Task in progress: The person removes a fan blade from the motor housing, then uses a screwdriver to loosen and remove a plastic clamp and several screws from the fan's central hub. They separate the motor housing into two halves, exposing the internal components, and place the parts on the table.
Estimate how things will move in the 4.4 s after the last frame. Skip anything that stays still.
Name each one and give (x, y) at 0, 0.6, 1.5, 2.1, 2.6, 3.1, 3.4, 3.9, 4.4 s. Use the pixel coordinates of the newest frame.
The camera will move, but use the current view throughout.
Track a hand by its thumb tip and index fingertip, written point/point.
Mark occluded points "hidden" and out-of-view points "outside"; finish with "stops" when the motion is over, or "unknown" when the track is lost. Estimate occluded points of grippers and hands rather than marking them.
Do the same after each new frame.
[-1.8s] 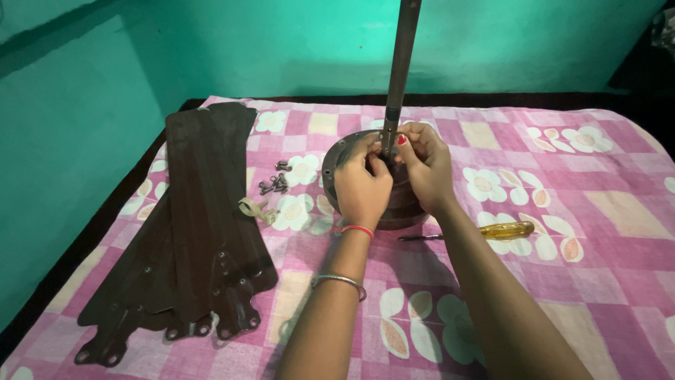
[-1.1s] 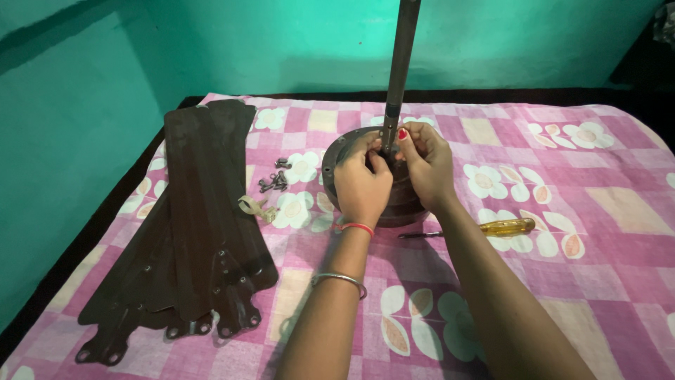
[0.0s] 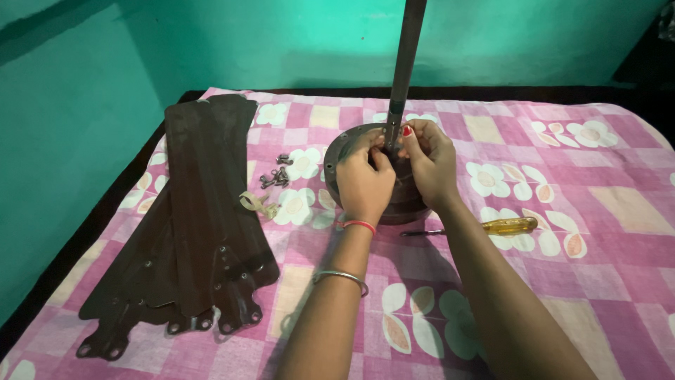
left hand: (377, 148)/(383, 132) (376, 147)/(382, 132) (375, 148)/(380, 125) (385, 151)/(380, 119) (388, 149)/(381, 119) (391, 139)/(384, 130) (392, 141)/(383, 129) (390, 145)/(375, 124) (279, 108)/(276, 109)

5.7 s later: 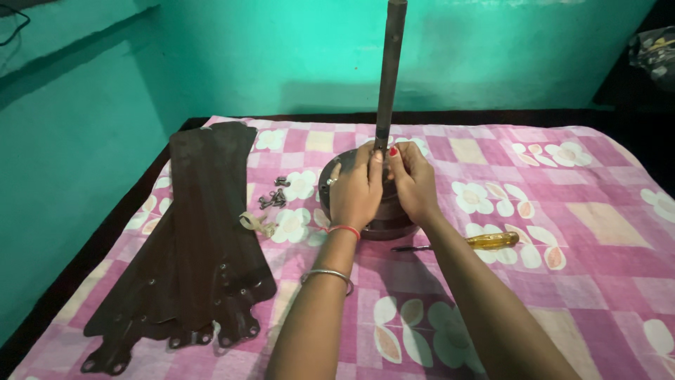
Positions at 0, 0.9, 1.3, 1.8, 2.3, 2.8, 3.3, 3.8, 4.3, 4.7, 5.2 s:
left hand: (379, 155)/(378, 141) (383, 158)/(373, 154) stops

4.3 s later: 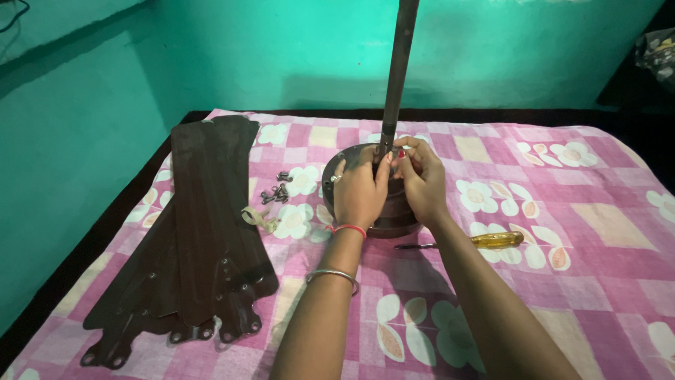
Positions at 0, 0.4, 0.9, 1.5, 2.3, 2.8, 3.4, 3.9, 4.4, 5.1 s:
left hand: (388, 156)/(381, 154) (388, 156)/(381, 154) (389, 155)/(381, 153) (388, 156)/(381, 153) (390, 160)/(379, 149) (369, 169)/(373, 154) (371, 162)/(373, 154) (370, 163)/(371, 154) (372, 160)/(370, 150) (368, 152)/(367, 149)
right hand: (400, 154)/(395, 144) (404, 154)/(397, 145) (412, 148)/(401, 143) (402, 151)/(395, 145) (405, 150)/(403, 144) (415, 155)/(406, 151) (412, 158)/(403, 150) (410, 160)/(401, 149) (408, 162)/(398, 149) (406, 164)/(395, 148)

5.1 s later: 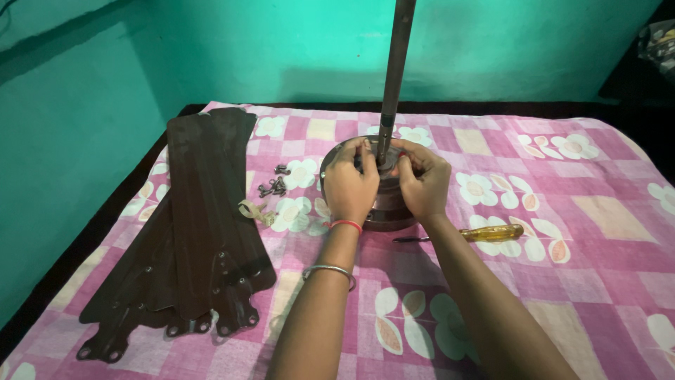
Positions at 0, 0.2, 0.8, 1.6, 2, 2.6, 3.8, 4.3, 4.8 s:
long metal bolt: hidden hidden (348, 145) (288, 161) (267, 171) hidden hidden hidden (265, 208)
left hand: (366, 144)/(365, 141) (364, 144)/(365, 142) (346, 144)/(347, 141) (282, 152)/(289, 156) (258, 159)/(263, 162) (265, 179)/(267, 182) (254, 187)/(256, 194) (260, 186)/(262, 195) (320, 175)/(310, 163)
right hand: (405, 156)/(393, 141) (404, 157)/(393, 141) (411, 152)/(403, 145) (354, 179)/(356, 174) (324, 182)/(318, 177) (305, 196)/(297, 189) (287, 195)/(277, 189) (302, 199)/(293, 194) (365, 175)/(361, 167)

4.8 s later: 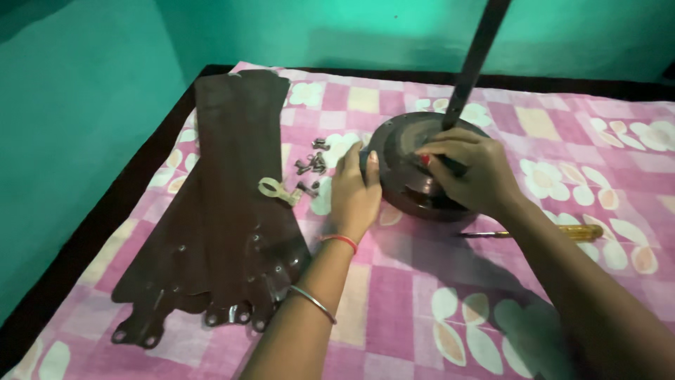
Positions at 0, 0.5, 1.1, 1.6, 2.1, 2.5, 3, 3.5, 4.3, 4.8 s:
upper motor housing with downrod: (435, 153) (439, 150) (439, 148) (437, 151) (441, 143) (440, 147) (442, 146) (448, 144) (534, 135) (550, 137)
lower motor housing half: (427, 209) (427, 206) (423, 208) (422, 216) (423, 212) (423, 214) (419, 213) (404, 205) (431, 174) (430, 174)
left hand: (372, 154)/(359, 140) (363, 153)/(367, 156) (358, 141)/(374, 130) (351, 139)/(377, 129) (352, 141)/(372, 133) (349, 140)/(375, 127) (345, 144)/(374, 128) (344, 145)/(379, 131) (361, 136)/(374, 133) (363, 137)/(375, 133)
right hand: (429, 158)/(425, 147) (453, 118)/(470, 125) (491, 65)/(441, 106) (500, 63)/(455, 120) (486, 62)/(441, 108) (495, 69)/(451, 113) (503, 65)/(455, 112) (577, 41)/(500, 94) outside/(624, 112) (669, 112)/(607, 119)

